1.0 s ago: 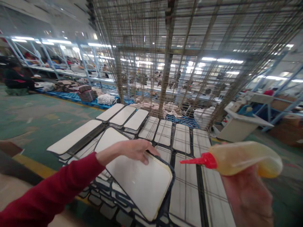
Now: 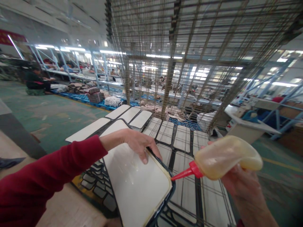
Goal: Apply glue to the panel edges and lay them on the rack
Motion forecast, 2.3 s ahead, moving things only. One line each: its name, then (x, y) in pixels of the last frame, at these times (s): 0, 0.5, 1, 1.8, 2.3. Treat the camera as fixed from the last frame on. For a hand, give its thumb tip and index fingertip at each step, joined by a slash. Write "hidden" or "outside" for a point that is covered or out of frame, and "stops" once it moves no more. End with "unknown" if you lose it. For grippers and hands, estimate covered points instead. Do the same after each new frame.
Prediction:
glue bottle with red nozzle: (224, 158) (222, 162) (209, 162) (198, 155) (217, 162)
white panel with dark edging: (135, 177) (135, 169) (131, 155) (136, 154) (148, 159)
left hand: (149, 173)/(161, 169) (148, 160)/(160, 154) (150, 147)/(161, 141) (156, 146)/(163, 138) (157, 140)/(160, 136)
right hand: (231, 162)/(227, 144) (230, 163)/(224, 147) (215, 162)/(211, 158) (203, 153)/(203, 153) (221, 160)/(219, 157)

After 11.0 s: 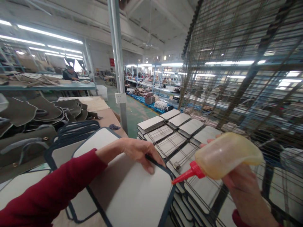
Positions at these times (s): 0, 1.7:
white panel with dark edging: (127, 186) (119, 176)
left hand: (155, 180)/(167, 175) (145, 152)/(154, 152)

